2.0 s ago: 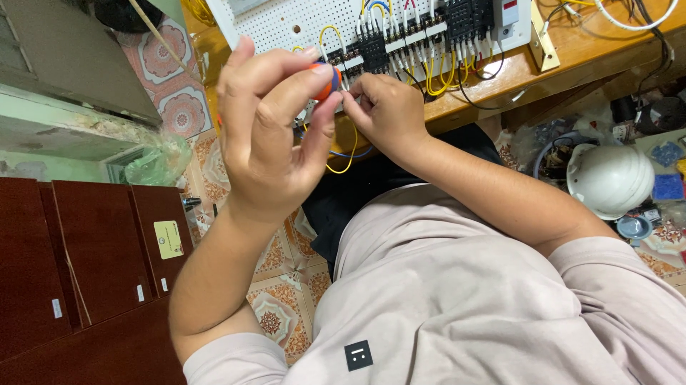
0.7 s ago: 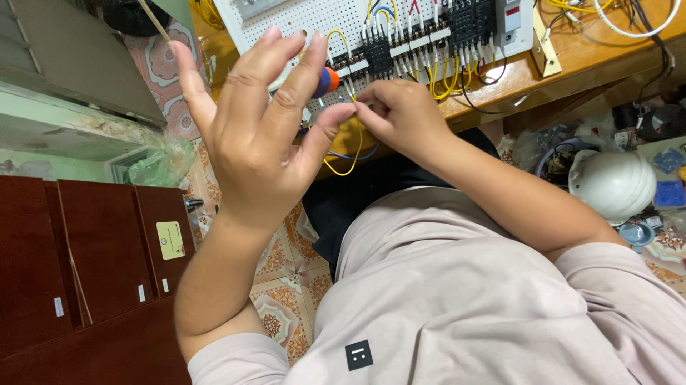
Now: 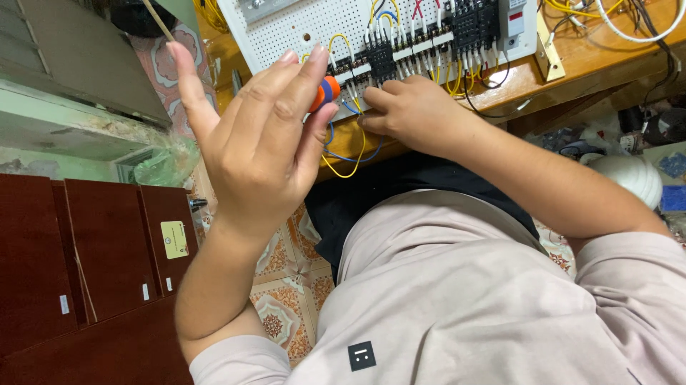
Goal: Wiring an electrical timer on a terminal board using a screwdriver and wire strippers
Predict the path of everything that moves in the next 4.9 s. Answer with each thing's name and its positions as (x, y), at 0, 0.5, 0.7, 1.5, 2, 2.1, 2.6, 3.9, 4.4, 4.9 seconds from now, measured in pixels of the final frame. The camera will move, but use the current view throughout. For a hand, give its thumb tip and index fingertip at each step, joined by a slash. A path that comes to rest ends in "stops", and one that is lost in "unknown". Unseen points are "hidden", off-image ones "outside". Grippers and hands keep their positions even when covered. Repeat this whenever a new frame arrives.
orange and blue screwdriver: (326, 92) (291, 113) (275, 121) (255, 120) (274, 111) (281, 108) (288, 101) (320, 110) hidden hidden
short yellow jumper wire: (360, 111) (354, 117) (350, 102) (343, 107) (349, 115) (351, 108) (351, 114) hidden hidden hidden
left hand: (331, 97)/(321, 56) (297, 129)/(280, 105) (279, 141)/(260, 115) (257, 137)/(230, 112) (277, 124)/(260, 103) (288, 120)/(271, 102) (295, 114)/(281, 93) (376, 116)/(286, 125) (330, 94)/(310, 84) (325, 107)/(326, 52)
right hand: (376, 125)/(366, 122) (342, 114)/(343, 109) (344, 95)/(345, 99) (347, 108)/(348, 116) (344, 115)/(350, 117) (342, 106)/(350, 106) (344, 116)/(349, 113) (355, 116)/(350, 110) (345, 107)/(354, 115) (344, 106)/(351, 111)

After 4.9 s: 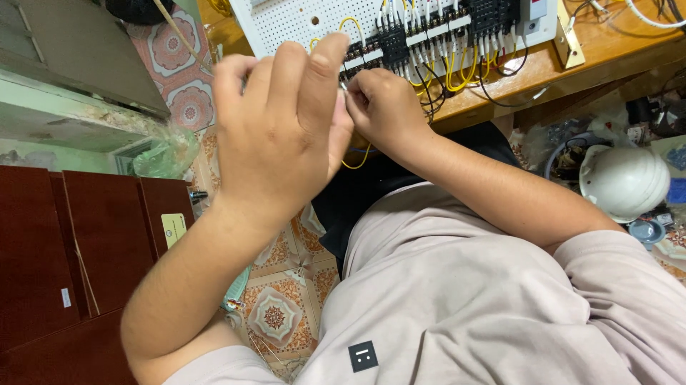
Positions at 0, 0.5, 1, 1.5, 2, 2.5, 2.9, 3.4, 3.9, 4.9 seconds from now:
left hand: (335, 96)/(339, 36) (350, 79)/(326, 50) (348, 76)/(307, 49) (311, 101)/(324, 14) (316, 107)/(335, 18) (327, 78)/(320, 38) (340, 74)/(308, 71) (347, 85)/(313, 21) (327, 94)/(319, 12) (324, 89)/(311, 19)

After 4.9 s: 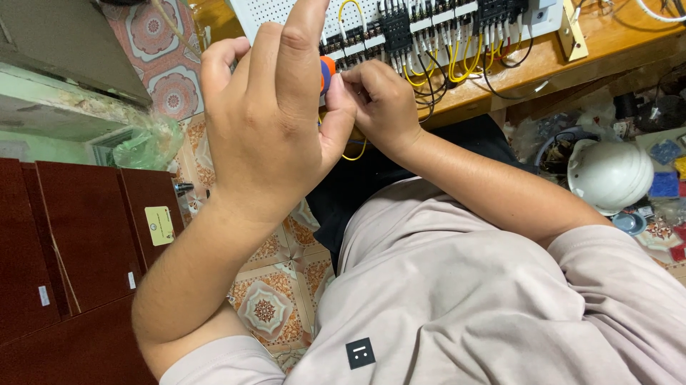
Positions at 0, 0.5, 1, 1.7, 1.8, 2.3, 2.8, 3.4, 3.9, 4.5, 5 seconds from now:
orange and blue screwdriver: (326, 73) (323, 75) (330, 74) (327, 76) (327, 76) (333, 66) (330, 63) (333, 80) (318, 72) (310, 72) (312, 94)
left hand: (331, 77)/outside (330, 79)/(321, 1) (336, 81)/outside (333, 82)/(324, 3) (333, 81)/(327, 1) (321, 74)/(335, 8) (321, 74)/(328, 25) (359, 110)/(320, 40) (337, 94)/(317, 57) (305, 79)/(302, 40) (313, 112)/(298, 77)
right hand: (340, 83)/(347, 87) (344, 82)/(351, 88) (342, 83)/(347, 87) (342, 82)/(347, 86) (343, 81)/(347, 82) (338, 76)/(348, 59) (344, 93)/(348, 64) (336, 109)/(357, 65) (348, 93)/(357, 63) (349, 94)/(353, 66) (349, 94)/(351, 68)

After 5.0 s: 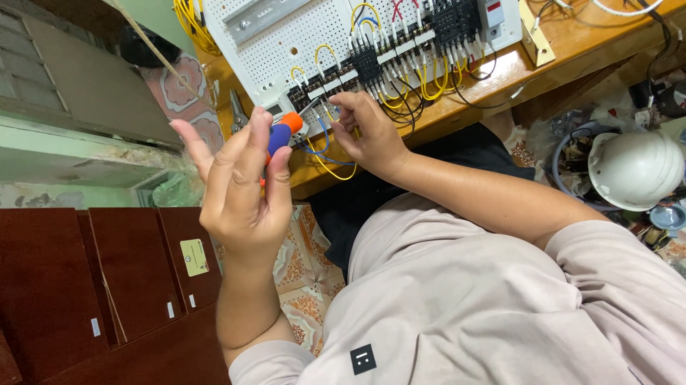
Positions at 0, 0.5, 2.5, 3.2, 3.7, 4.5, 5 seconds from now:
orange and blue screwdriver: (279, 134) (287, 147) (332, 239) (322, 289) (334, 292) (350, 297) (350, 304)
white plastic bucket cup: hidden hidden (608, 96) (418, 212) (412, 213) (431, 214) (438, 219)
clear drinking straw: hidden hidden hidden (428, 296) (437, 319) (444, 305) (439, 314)
long red plastic spoon: hidden hidden (615, 26) (413, 275) (409, 293) (412, 291) (414, 300)
left hand: (284, 147)/(263, 122) (292, 155)/(277, 114) (352, 241)/(353, 208) (420, 335)/(425, 359) (447, 347)/(414, 309) (446, 354)/(434, 314) (467, 368)/(436, 324)
right hand: (335, 124)/(332, 102) (339, 124)/(332, 102) (685, 154)/outside (473, 263)/(474, 258) (466, 274)/(462, 286) (480, 279)/(487, 280) (484, 285)/(498, 288)

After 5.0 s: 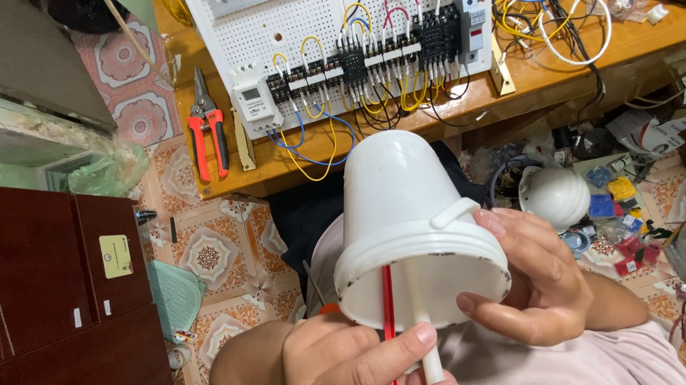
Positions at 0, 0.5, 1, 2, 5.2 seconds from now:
orange and blue screwdriver: (329, 310) (322, 316) (320, 314) (322, 318) (340, 240)
white plastic bucket cup: (416, 227) (429, 234) (433, 231) (449, 228) hidden
long red plastic spoon: (388, 308) (386, 315) (390, 311) (409, 311) hidden
left hand: (446, 376)/(423, 332) (413, 368)/(411, 336) (437, 371)/(407, 338) (441, 383)/(413, 337) (343, 234)/(333, 207)
right hand: (456, 293)/(471, 297) (475, 298)/(485, 301) (483, 291)/(488, 297) (498, 291)/(502, 302) outside

